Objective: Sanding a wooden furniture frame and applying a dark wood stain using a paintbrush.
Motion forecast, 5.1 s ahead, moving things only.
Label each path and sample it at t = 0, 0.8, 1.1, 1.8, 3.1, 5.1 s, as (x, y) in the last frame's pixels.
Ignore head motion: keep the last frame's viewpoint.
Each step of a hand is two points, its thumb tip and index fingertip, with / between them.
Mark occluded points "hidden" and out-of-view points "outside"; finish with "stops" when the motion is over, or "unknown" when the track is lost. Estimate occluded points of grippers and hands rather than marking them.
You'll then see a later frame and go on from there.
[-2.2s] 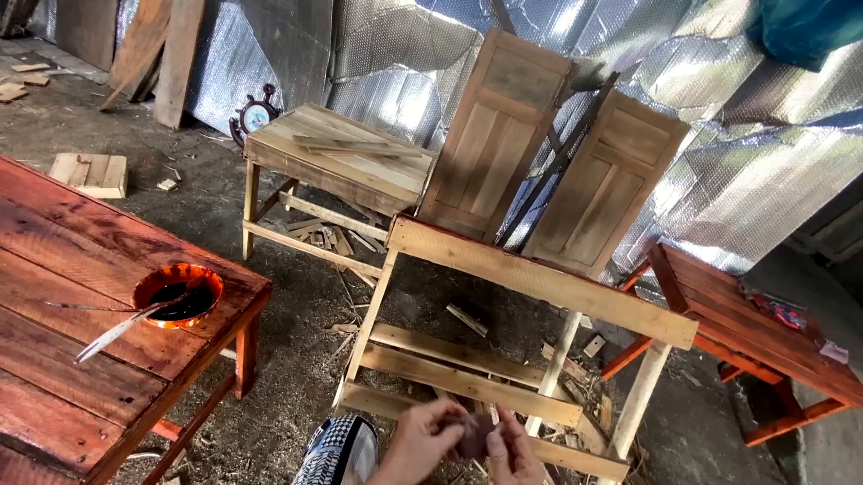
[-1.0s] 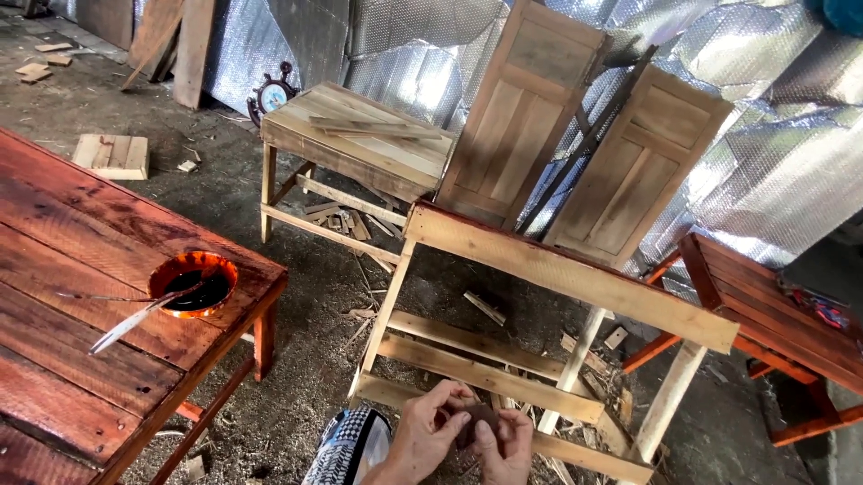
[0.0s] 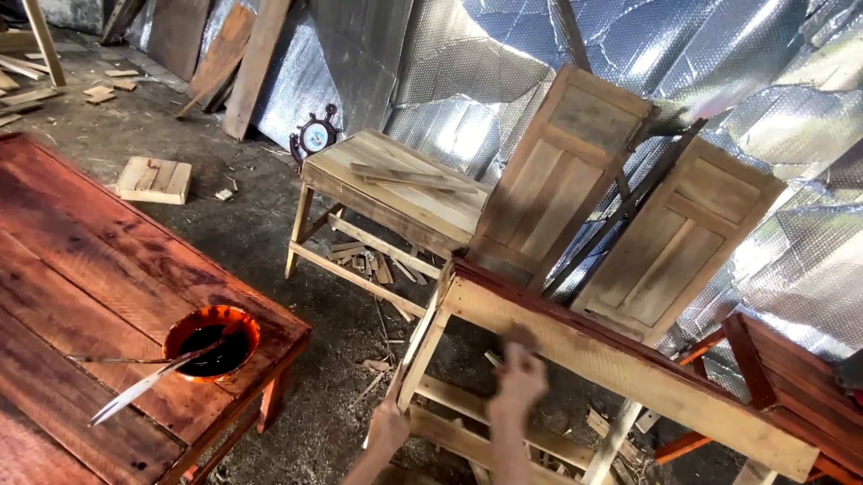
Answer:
brown sandpaper piece: (520, 339) (606, 397) (593, 373) (527, 319) (491, 313) (560, 342)
right hand: (512, 348)/(517, 348) (600, 397)/(613, 414) (583, 369)/(596, 367) (519, 330)/(528, 317) (492, 332)/(487, 312) (562, 361)/(568, 337)

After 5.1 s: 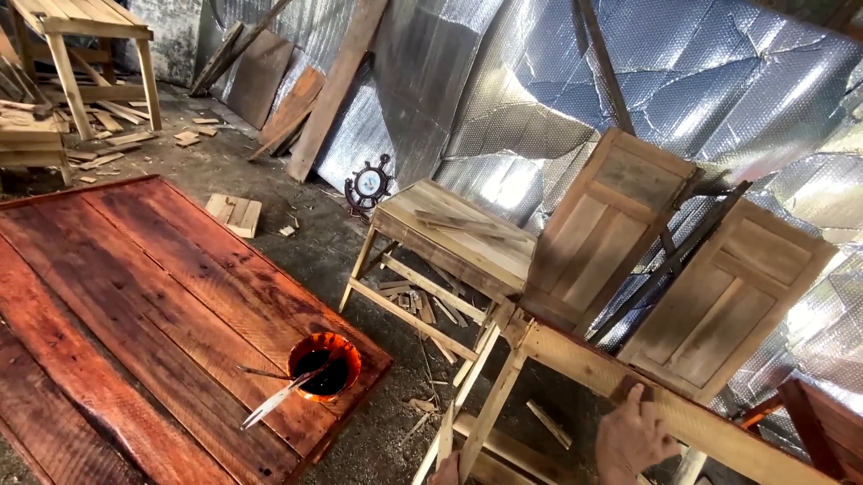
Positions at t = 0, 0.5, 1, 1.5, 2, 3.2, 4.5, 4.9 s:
brown sandpaper piece: (630, 391) (570, 356) (578, 370) (593, 388) (631, 408) (607, 399) (609, 387) (570, 362)
right hand: (632, 410)/(638, 386) (570, 379)/(570, 355) (574, 385)/(578, 368) (589, 387)/(585, 375) (621, 424)/(627, 399) (600, 419)/(606, 394) (597, 402)/(606, 379) (583, 392)/(570, 356)

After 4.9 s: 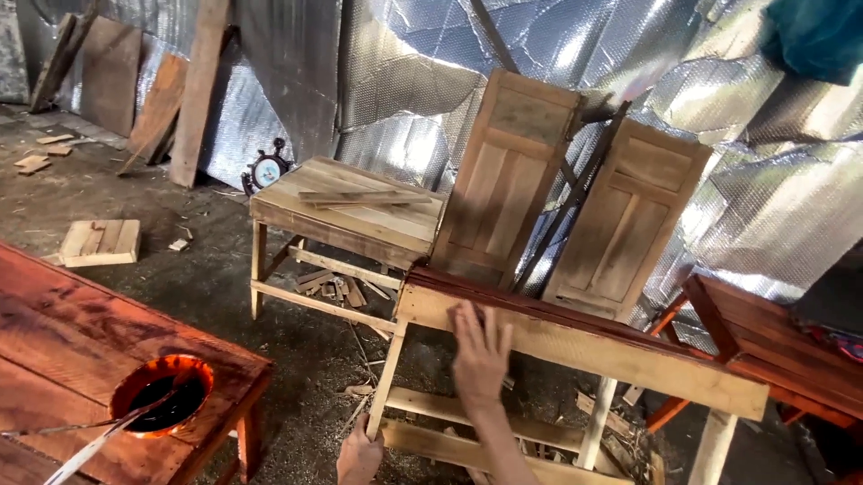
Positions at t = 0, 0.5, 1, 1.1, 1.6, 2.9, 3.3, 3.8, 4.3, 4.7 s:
brown sandpaper piece: (462, 314) (618, 361) (642, 369) (666, 378) (736, 387) (530, 329) (593, 370) (352, 431) outside outside
left hand: (379, 430)/(373, 420) (383, 424)/(374, 420) (379, 422)/(379, 421) (381, 422)/(379, 422) (376, 420)/(371, 424) (382, 422)/(379, 418) (382, 424)/(375, 419) (339, 440)/(339, 417) outside outside
right hand: (481, 341)/(459, 309) (602, 386)/(620, 354) (633, 392)/(643, 358) (653, 394)/(666, 369) (715, 402)/(733, 388) (529, 361)/(527, 326) (585, 396)/(594, 365) (376, 424)/(373, 410) (186, 480)/(172, 482) (66, 472)/(58, 478)

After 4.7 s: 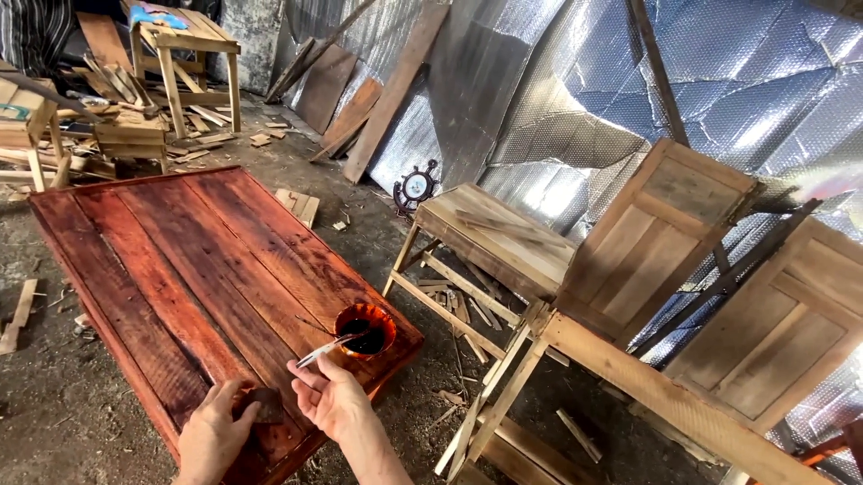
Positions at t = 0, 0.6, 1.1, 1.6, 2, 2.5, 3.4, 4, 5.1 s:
white-handled paintbrush: (328, 348) (369, 362) (398, 355) (394, 354) (394, 357) (396, 354) (479, 408) outside outside
orange bowl of dark stain: (365, 330) (365, 330) (365, 330) (367, 329) (366, 329) (363, 333) (419, 357) (549, 466) (611, 453)
thin stirring stick: (316, 325) (316, 325) (321, 323) (318, 320) (314, 317) (310, 314) (370, 334) (510, 416) (576, 410)
left hand: (258, 407)/(249, 387) (316, 337)/(290, 308) (331, 318)/(332, 316) (351, 308)/(338, 324) (346, 307)/(336, 324) (342, 324)/(339, 324) (404, 366)/(400, 340) (543, 465)/(530, 425) (616, 451)/(577, 415)
right hand: (318, 356)/(309, 358) (372, 380)/(370, 373) (415, 365)/(416, 352) (407, 371)/(397, 354) (405, 364)/(406, 350) (411, 363)/(409, 354) (501, 423)/(492, 411) outside outside

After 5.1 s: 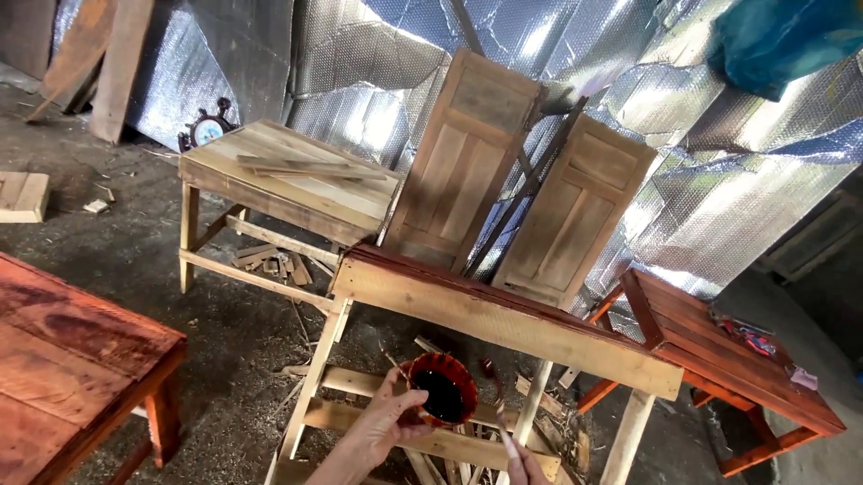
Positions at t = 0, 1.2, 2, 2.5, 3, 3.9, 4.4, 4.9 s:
white-handled paintbrush: (504, 428) (538, 395) (534, 402) (523, 394) (442, 365) (471, 363) (555, 387) (574, 398)
orange bowl of dark stain: (438, 391) (476, 377) (466, 384) (457, 380) (415, 380) (415, 387) (438, 391) (441, 393)
thin stirring stick: (395, 364) (433, 356) (422, 363) (412, 361) (361, 366) (362, 371) (389, 373) (394, 377)
left hand: (432, 397)/(400, 365) (470, 385)/(436, 357) (457, 389)/(424, 365) (447, 387)/(409, 367) (399, 384)/(388, 361) (403, 393)/(384, 369) (425, 400)/(410, 368) (426, 400)/(409, 370)
right hand: (512, 456)/(509, 444) (532, 423)/(533, 405) (525, 421)/(519, 413) (513, 414)/(516, 383) (442, 409)/(450, 371) (471, 393)/(472, 375) (551, 409)/(540, 421) (568, 402)/(558, 392)

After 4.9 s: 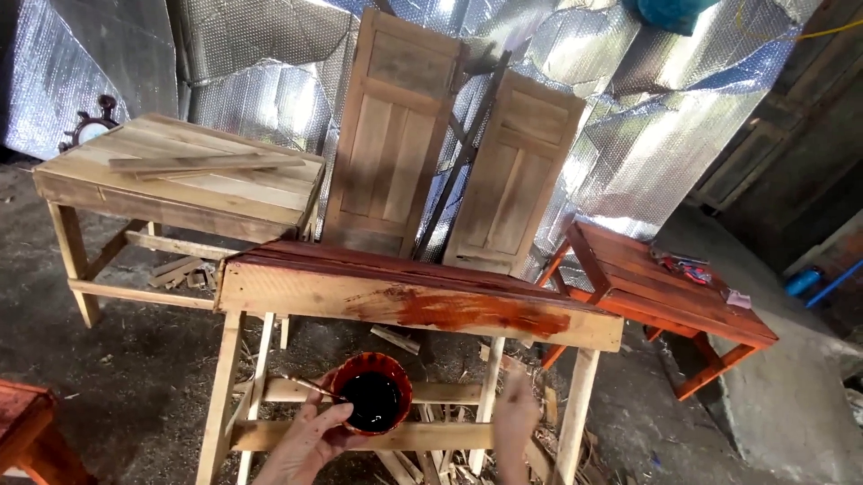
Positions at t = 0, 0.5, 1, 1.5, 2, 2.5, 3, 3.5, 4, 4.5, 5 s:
white-handled paintbrush: (518, 368) (522, 368) (510, 364) (466, 359) (431, 354) (494, 360) (497, 372) (491, 376) (502, 381) (557, 370) (568, 378)
orange bowl of dark stain: (371, 393) (379, 398) (368, 395) (360, 396) (351, 390) (352, 392) (359, 395) (367, 394) (371, 396) (386, 394) (405, 403)
thin stirring stick: (314, 387) (325, 390) (313, 389) (305, 390) (294, 389) (298, 391) (304, 392) (314, 392) (316, 390) (333, 387) (353, 393)
left hand: (352, 407)/(335, 375) (361, 411)/(346, 376) (348, 404)/(336, 372) (344, 410)/(326, 378) (330, 411)/(310, 379) (333, 409)/(316, 375) (340, 409)/(321, 380) (350, 408)/(328, 378) (354, 412)/(336, 375) (371, 406)/(359, 371) (387, 409)/(373, 380)
right hand: (511, 374)/(503, 364) (517, 366)/(512, 402) (524, 381)/(511, 377) (467, 367)/(453, 364) (439, 373)/(432, 371) (480, 385)/(475, 384) (490, 396)/(486, 394) (479, 397)/(478, 388) (492, 401)/(489, 391) (558, 385)/(545, 394) (554, 395)/(552, 403)

